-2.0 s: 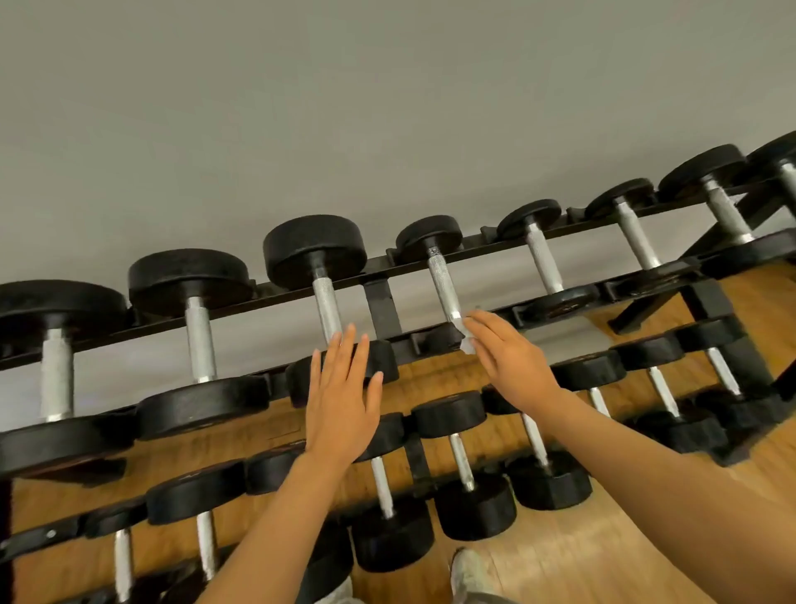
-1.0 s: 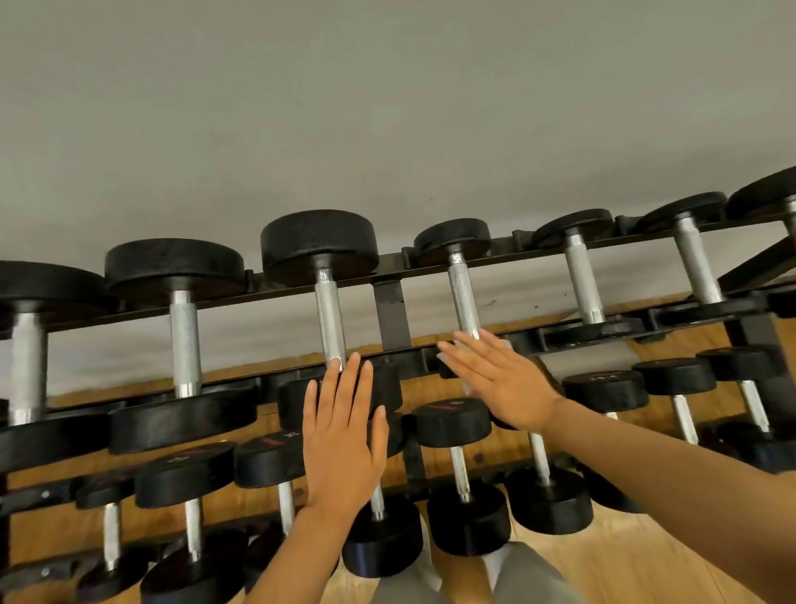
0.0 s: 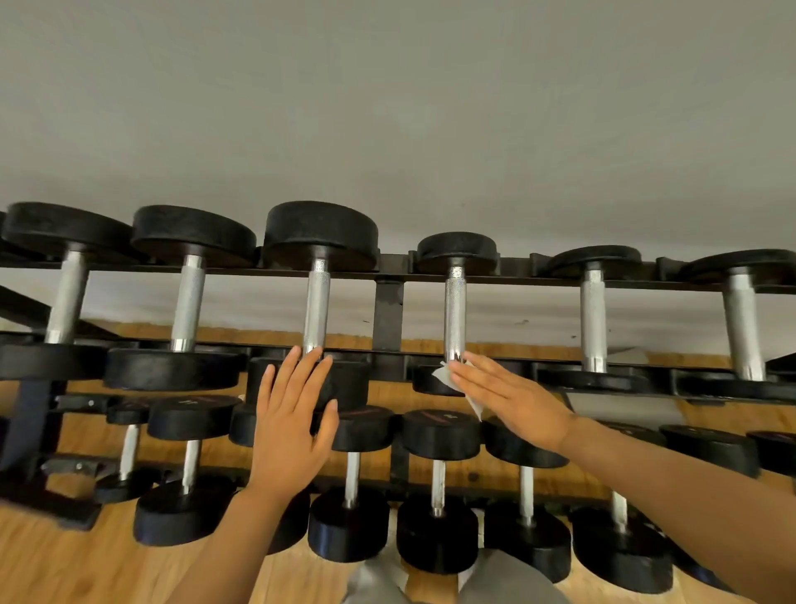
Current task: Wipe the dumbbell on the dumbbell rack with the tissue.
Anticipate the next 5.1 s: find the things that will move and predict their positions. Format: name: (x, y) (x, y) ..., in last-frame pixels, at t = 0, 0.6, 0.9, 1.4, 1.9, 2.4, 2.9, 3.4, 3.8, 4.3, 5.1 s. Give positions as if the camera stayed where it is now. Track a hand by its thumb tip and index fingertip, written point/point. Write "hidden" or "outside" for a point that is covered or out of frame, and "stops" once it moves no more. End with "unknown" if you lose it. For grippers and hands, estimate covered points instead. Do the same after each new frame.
white tissue: (451, 380) (449, 328) (450, 334) (452, 344) (454, 355) (457, 352) (455, 349) (455, 336) (451, 346) (450, 322) (450, 325)
right hand: (497, 406)/(451, 367) (455, 321)/(438, 312) (469, 361)/(438, 359) (480, 364)/(444, 360) (469, 344)/(441, 337) (480, 331)/(439, 337) (482, 331)/(443, 333) (477, 325)/(442, 316) (475, 333)/(441, 315) (464, 336)/(447, 294) (472, 329)/(445, 301)

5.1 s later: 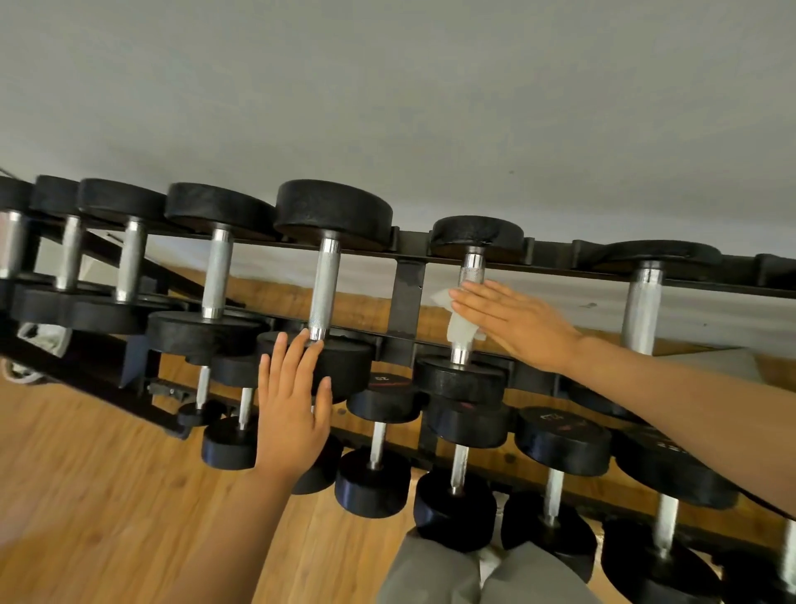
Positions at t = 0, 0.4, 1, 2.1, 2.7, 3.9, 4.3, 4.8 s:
white tissue: (459, 319) (459, 316) hidden hidden hidden (461, 283) (466, 285) (477, 283)
left hand: (323, 378)/(315, 341) (332, 353)/(322, 318) (444, 255)/(474, 220) (443, 243)/(486, 233) (446, 242)/(487, 231) (439, 235)/(485, 231) stops
right hand: (487, 325)/(454, 292) (467, 331)/(467, 296) (454, 304)/(502, 287) (461, 280)/(493, 293) (457, 291)/(497, 311) (460, 299)/(493, 270) (455, 284)/(475, 299) (468, 286)/(479, 294)

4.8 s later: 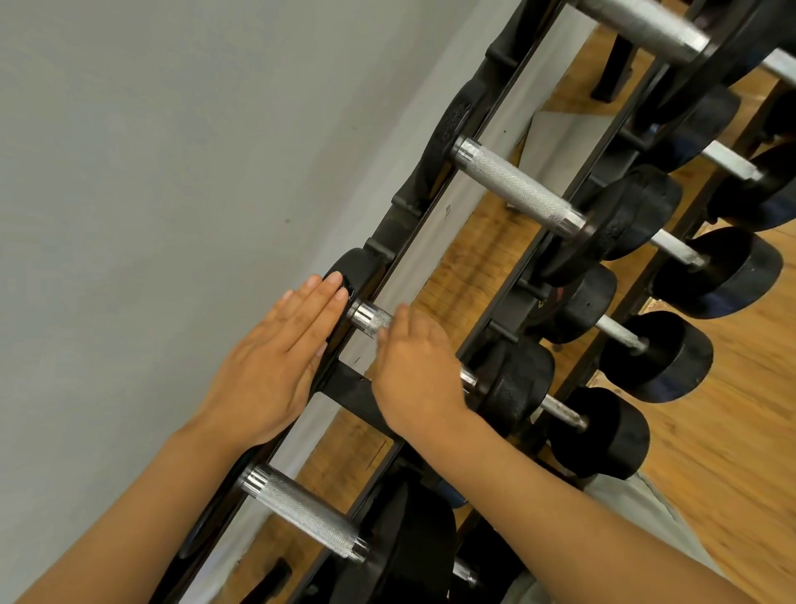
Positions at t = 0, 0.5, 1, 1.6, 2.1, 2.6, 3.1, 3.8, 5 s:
white tissue: (390, 321) (395, 309) (400, 295) (338, 272) (367, 281) (314, 274) (316, 307) (318, 348) (347, 301)
left hand: (318, 340)/(337, 287) (319, 335)/(337, 285) (324, 345)/(329, 290) (262, 420)/(229, 381) (248, 454)/(224, 407) (245, 443)/(226, 407) (247, 442)/(226, 409) (240, 443)/(219, 415) (296, 418)/(272, 398)
right hand: (389, 332)/(402, 320) (400, 372)/(397, 311) (402, 302)/(405, 250) (355, 322)/(294, 309) (381, 302)/(335, 263) (352, 316)/(298, 328) (311, 354)/(276, 329) (350, 325)/(294, 337) (379, 306)/(356, 287)

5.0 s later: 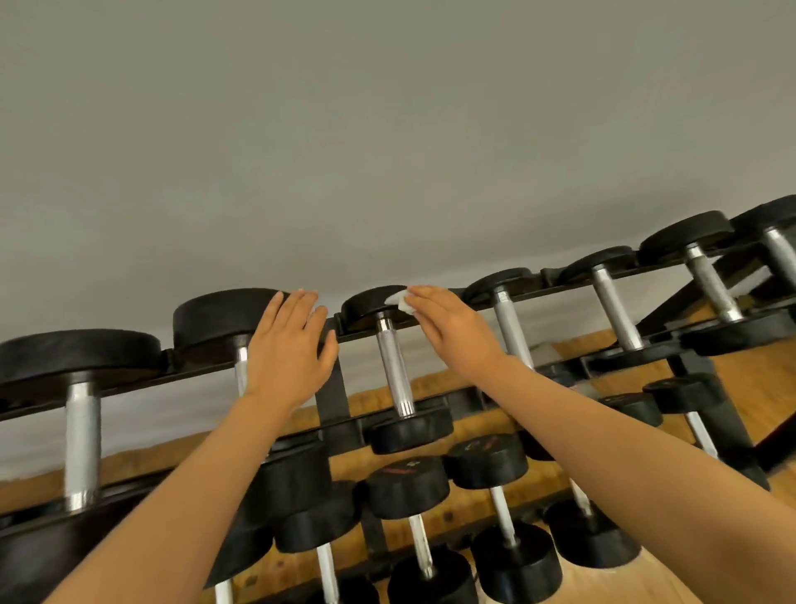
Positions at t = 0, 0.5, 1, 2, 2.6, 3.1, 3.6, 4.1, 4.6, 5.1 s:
white tissue: (402, 300) (522, 278) (508, 277) (502, 267) (509, 270) (509, 273) (503, 320) (503, 333) (506, 336) (504, 326)
left hand: (327, 329)/(314, 315) (425, 331)/(406, 294) (458, 312)/(436, 285) (489, 307)/(470, 280) (501, 303)/(477, 279) (494, 309)/(484, 282) (471, 312)/(489, 278) (465, 317)/(489, 278) stops
right hand: (417, 314)/(409, 300) (534, 290)/(523, 268) (525, 298)/(512, 259) (515, 285)/(484, 268) (517, 293)/(498, 267) (538, 303)/(521, 269) (512, 324)/(492, 317) (508, 330)/(503, 329) (513, 342)/(510, 342) (525, 347)/(502, 346)

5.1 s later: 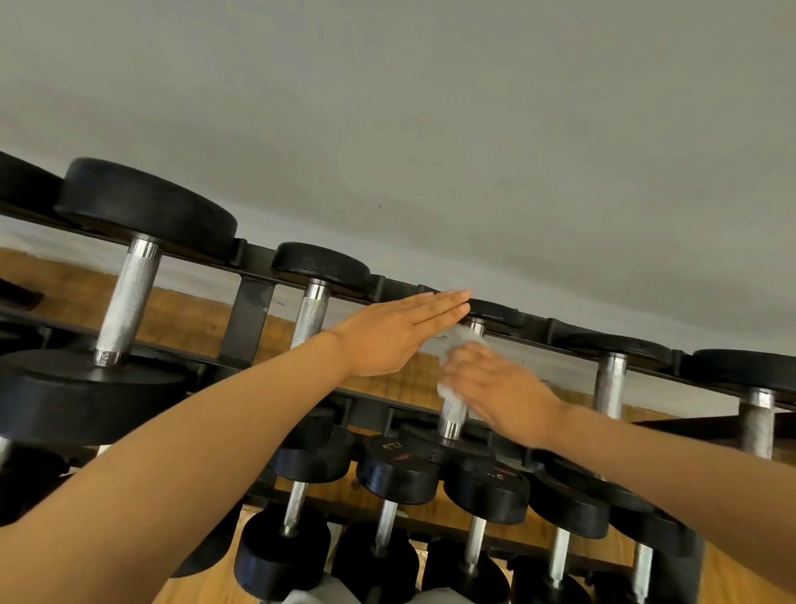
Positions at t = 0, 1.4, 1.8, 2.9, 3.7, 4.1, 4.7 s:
white tissue: (454, 361) (447, 399) (459, 355) (469, 371) (460, 407) (456, 409) (462, 418)
left hand: (412, 330)/(460, 300) (426, 336)/(455, 302) (429, 337)/(454, 300) (444, 333)/(480, 307) (439, 310)/(484, 311) (444, 308)/(485, 308) (448, 308)/(484, 307)
right hand: (460, 398)/(440, 381) (471, 433)/(436, 409) (469, 385)/(452, 350) (429, 403)/(475, 352) (454, 340)/(484, 347) (403, 374)/(455, 397) (452, 341)/(489, 359)

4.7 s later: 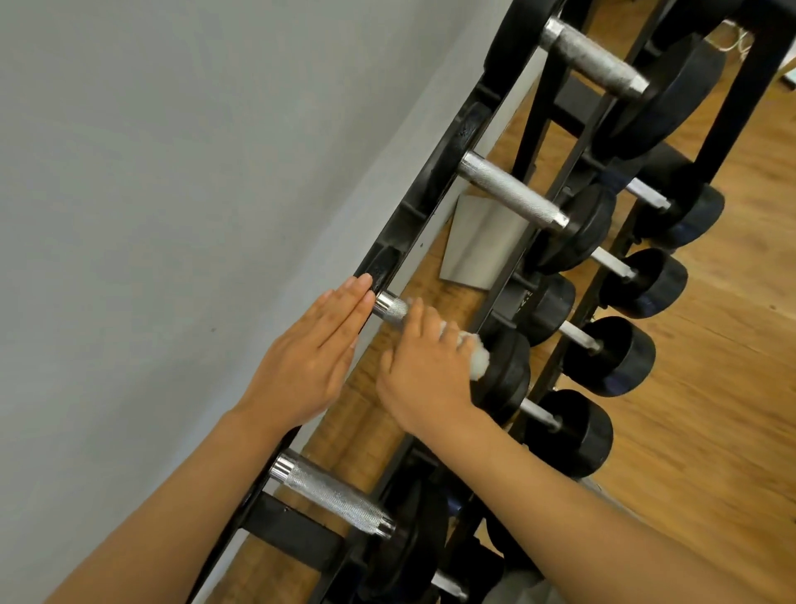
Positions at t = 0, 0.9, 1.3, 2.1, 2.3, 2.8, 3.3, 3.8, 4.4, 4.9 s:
white tissue: (470, 352) (444, 341) (421, 330) (485, 399) (490, 402) (479, 397) (483, 384) (484, 386) (500, 351) (489, 369)
left hand: (349, 329)/(362, 289) (341, 328)/(361, 289) (347, 328)/(363, 289) (387, 338)/(362, 289) stops
right hand: (387, 335)/(420, 294) (421, 382)/(440, 318) (432, 360)/(414, 288) (527, 420)/(502, 399) (516, 428)/(506, 408) (517, 400)/(468, 376) (505, 398)/(486, 357) (498, 396)/(481, 358) (514, 377)/(512, 334) (492, 423)/(472, 386)

